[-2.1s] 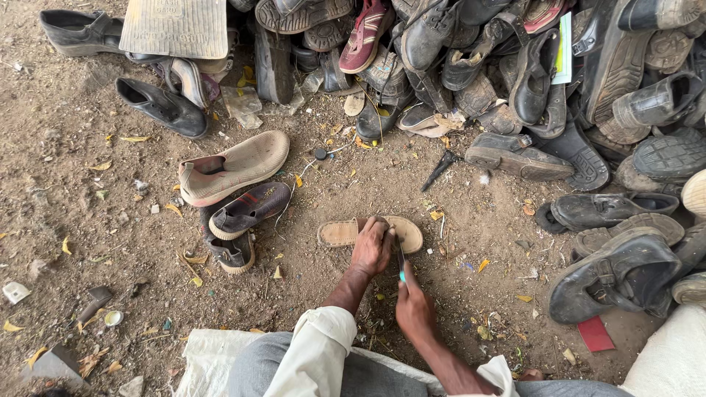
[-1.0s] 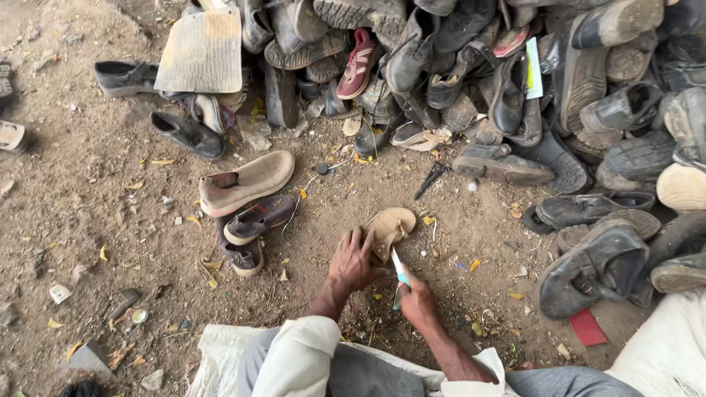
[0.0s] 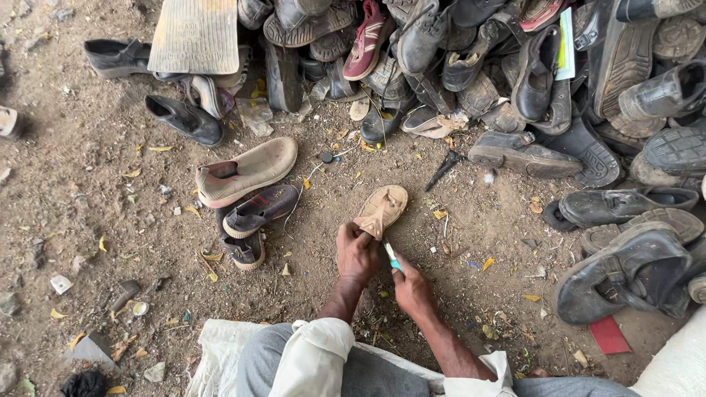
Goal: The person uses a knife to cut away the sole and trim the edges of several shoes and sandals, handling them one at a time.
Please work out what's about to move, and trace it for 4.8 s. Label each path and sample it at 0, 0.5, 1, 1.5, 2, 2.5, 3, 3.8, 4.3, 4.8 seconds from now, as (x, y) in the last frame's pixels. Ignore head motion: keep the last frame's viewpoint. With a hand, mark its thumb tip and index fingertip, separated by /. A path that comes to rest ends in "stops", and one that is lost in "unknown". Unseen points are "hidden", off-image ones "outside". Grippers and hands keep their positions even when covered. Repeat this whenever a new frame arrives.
tan sandal: (373, 224) (369, 225) (360, 218) (360, 219) (360, 218) (361, 218) (362, 217) stops
knife with teal handle: (394, 262) (391, 262) (388, 263) (384, 265) (384, 264) (382, 269) (383, 270) (379, 300) (393, 276) (385, 267)
left hand: (380, 239)/(376, 233) (376, 237)/(369, 242) (367, 224)/(362, 238) (367, 226)/(364, 236) (366, 225)/(365, 237) (369, 227)/(367, 235) (369, 225)/(368, 233) (369, 228)/(367, 238) stops
right hand: (396, 272)/(396, 250) (392, 272)/(392, 251) (391, 270)/(392, 264) (384, 273)/(389, 252) (385, 273)/(389, 250) (378, 280)/(386, 259) (383, 282)/(386, 257) (387, 314)/(379, 292) (392, 285)/(399, 265) (383, 272)/(390, 253)

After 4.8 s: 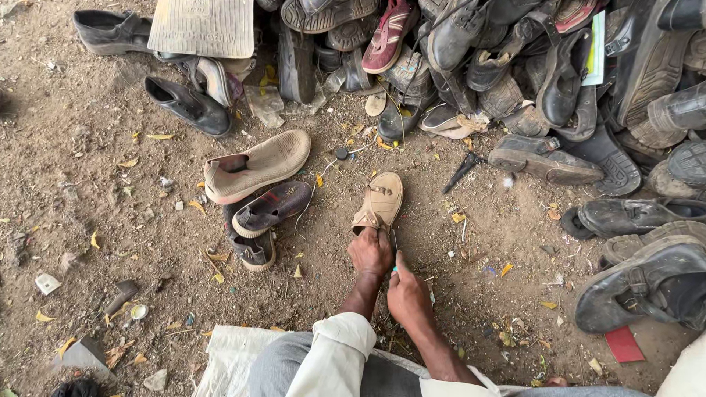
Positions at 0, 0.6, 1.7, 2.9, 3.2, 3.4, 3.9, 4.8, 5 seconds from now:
tan sandal: (377, 217) (378, 217) (358, 224) (362, 226) (365, 222) (364, 222) (366, 219) (373, 218) (372, 218)
knife with teal handle: (396, 267) (399, 279) (395, 274) (385, 290) (380, 290) (379, 300) (376, 302) (381, 295) (383, 307)
left hand: (383, 225)/(379, 238) (383, 224)/(382, 224) (375, 241)/(361, 235) (370, 243)/(361, 243) (375, 239)/(363, 225) (371, 238)/(367, 230) (369, 236)/(368, 231) (384, 228)/(376, 226) (383, 228)/(376, 225)
right hand: (394, 273)/(401, 252) (397, 287)/(402, 263) (410, 286)/(399, 266) (392, 309)/(391, 280) (387, 324)/(385, 285) (378, 318)/(384, 288) (376, 320)/(384, 291) (377, 308)/(386, 283) (381, 317)/(391, 289)

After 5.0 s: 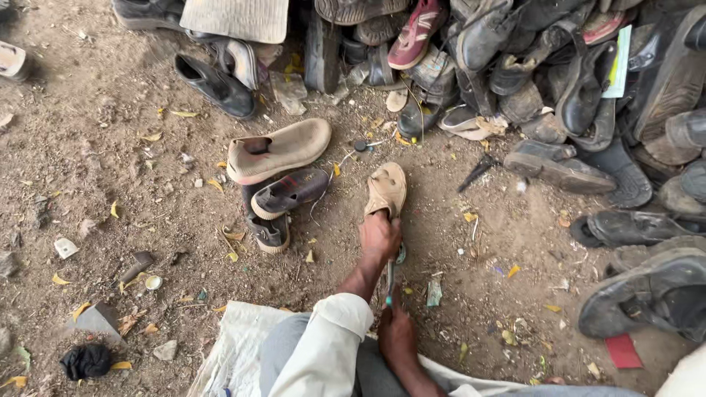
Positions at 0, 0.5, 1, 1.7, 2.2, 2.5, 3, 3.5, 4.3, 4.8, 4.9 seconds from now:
tan sandal: (385, 210) (364, 210) (364, 216) (368, 219) (367, 219) (370, 245) (372, 247) (378, 246) stops
knife with teal handle: (389, 297) (407, 286) (405, 267) (400, 286) (411, 265) (428, 261) (428, 246) (430, 252) (419, 280) stops
left hand: (395, 220)/(388, 217) (391, 247)/(400, 238) (400, 238)/(395, 234) (405, 233)/(401, 228) (402, 237)/(402, 235) (415, 229)/(410, 227) (414, 223)/(405, 227) (414, 216)/(406, 230) (401, 209)/(402, 231) (396, 208)/(392, 229) (391, 207)/(388, 228)
right hand: (386, 307)/(398, 280) (411, 301)/(415, 275) (404, 270)/(415, 247) (395, 292)/(412, 263) (408, 269)/(423, 246) (424, 267)/(426, 256) (427, 248)/(427, 245) (431, 258)/(430, 258) (418, 281)/(417, 282) (413, 289)/(414, 288) (412, 286)/(414, 287)

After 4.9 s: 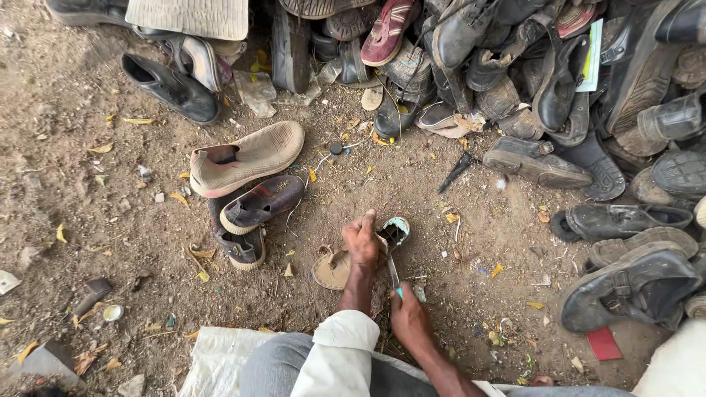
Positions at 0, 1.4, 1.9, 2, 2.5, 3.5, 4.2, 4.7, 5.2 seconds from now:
tan sandal: (360, 255) (360, 249) (363, 245) (361, 244) (361, 250) (375, 244) stops
knife with teal handle: (398, 289) (393, 270) (393, 266) (390, 260) (392, 274) (397, 280) (400, 282) (402, 282) (398, 271)
left hand: (370, 213)/(368, 235) (379, 244)/(368, 245) (382, 239)/(377, 242) (376, 240)/(375, 250) (377, 242)/(375, 251) (390, 247)/(364, 226) (384, 245)/(377, 242) stops
right hand: (395, 293)/(397, 294) (389, 272)/(390, 271) (391, 268)/(393, 262) (388, 264)/(391, 259) (389, 278)/(395, 273) (401, 291)/(399, 280) (405, 289)/(401, 276) (398, 281)/(399, 276) (398, 273)/(399, 272)

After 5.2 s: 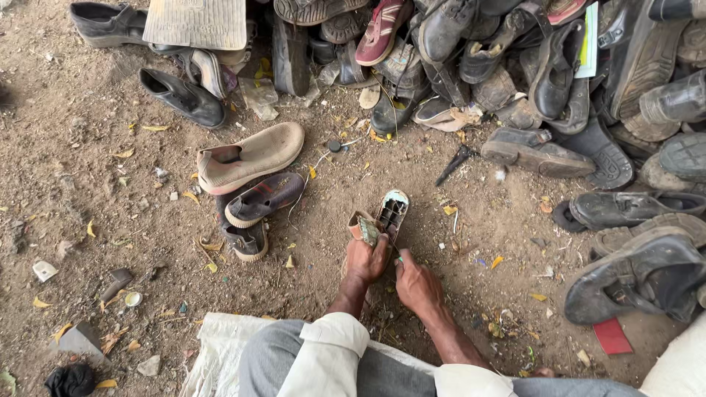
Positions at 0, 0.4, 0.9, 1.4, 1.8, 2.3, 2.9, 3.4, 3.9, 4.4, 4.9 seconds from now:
knife with teal handle: (399, 260) (411, 294) (407, 294) (408, 273) (408, 289) (401, 281) (396, 293) (398, 314) (390, 306) (394, 302) (392, 295)
left hand: (384, 234)/(381, 231) (377, 232)/(373, 223) (372, 229)/(371, 217) (378, 227)/(378, 224) (368, 222)/(366, 212) (364, 217)/(366, 227) (367, 218)/(370, 221) (372, 223)/(374, 220) (370, 222)/(378, 225) (382, 215)/(383, 232) (383, 247)/(376, 258)
right hand: (399, 261)/(401, 261) (408, 298)/(412, 299) (406, 296)/(408, 289) (406, 277)/(407, 276) (400, 287)/(402, 288) (397, 285)/(401, 284) (391, 296)/(396, 299) (391, 309)/(395, 309) (385, 309)/(384, 314) (388, 303)/(390, 292) (391, 301)/(394, 291)

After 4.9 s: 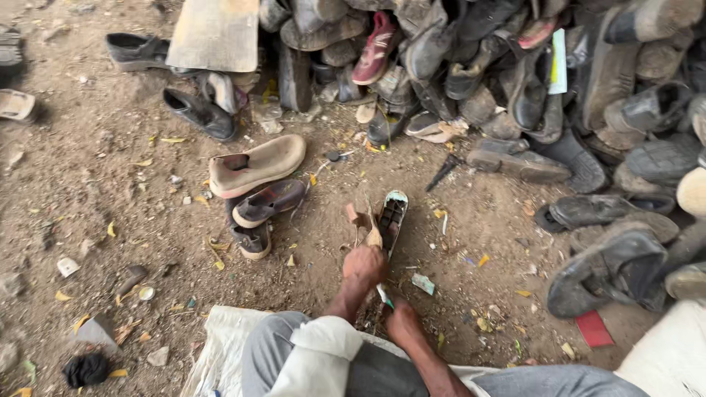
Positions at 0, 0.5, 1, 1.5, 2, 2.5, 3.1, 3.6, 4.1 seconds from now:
knife with teal handle: (387, 301) (405, 279) (400, 276) (401, 279) (399, 288) (411, 295) (413, 291) (404, 275) (404, 275)
left hand: (379, 255)/(373, 266) (388, 243)/(383, 256) (386, 246)/(383, 253) (388, 246)/(382, 256) (388, 242)/(383, 252) (385, 241)/(383, 252) (408, 254)/(398, 251) (406, 230)/(398, 234) (405, 226)/(395, 233)
right hand: (386, 306)/(389, 297) (404, 286)/(410, 262) (399, 278)/(406, 283) (399, 284)/(400, 292) (397, 292)/(401, 296) (414, 301)/(419, 297) (416, 299)/(418, 302) (402, 277)/(407, 282) (401, 280)/(406, 287)

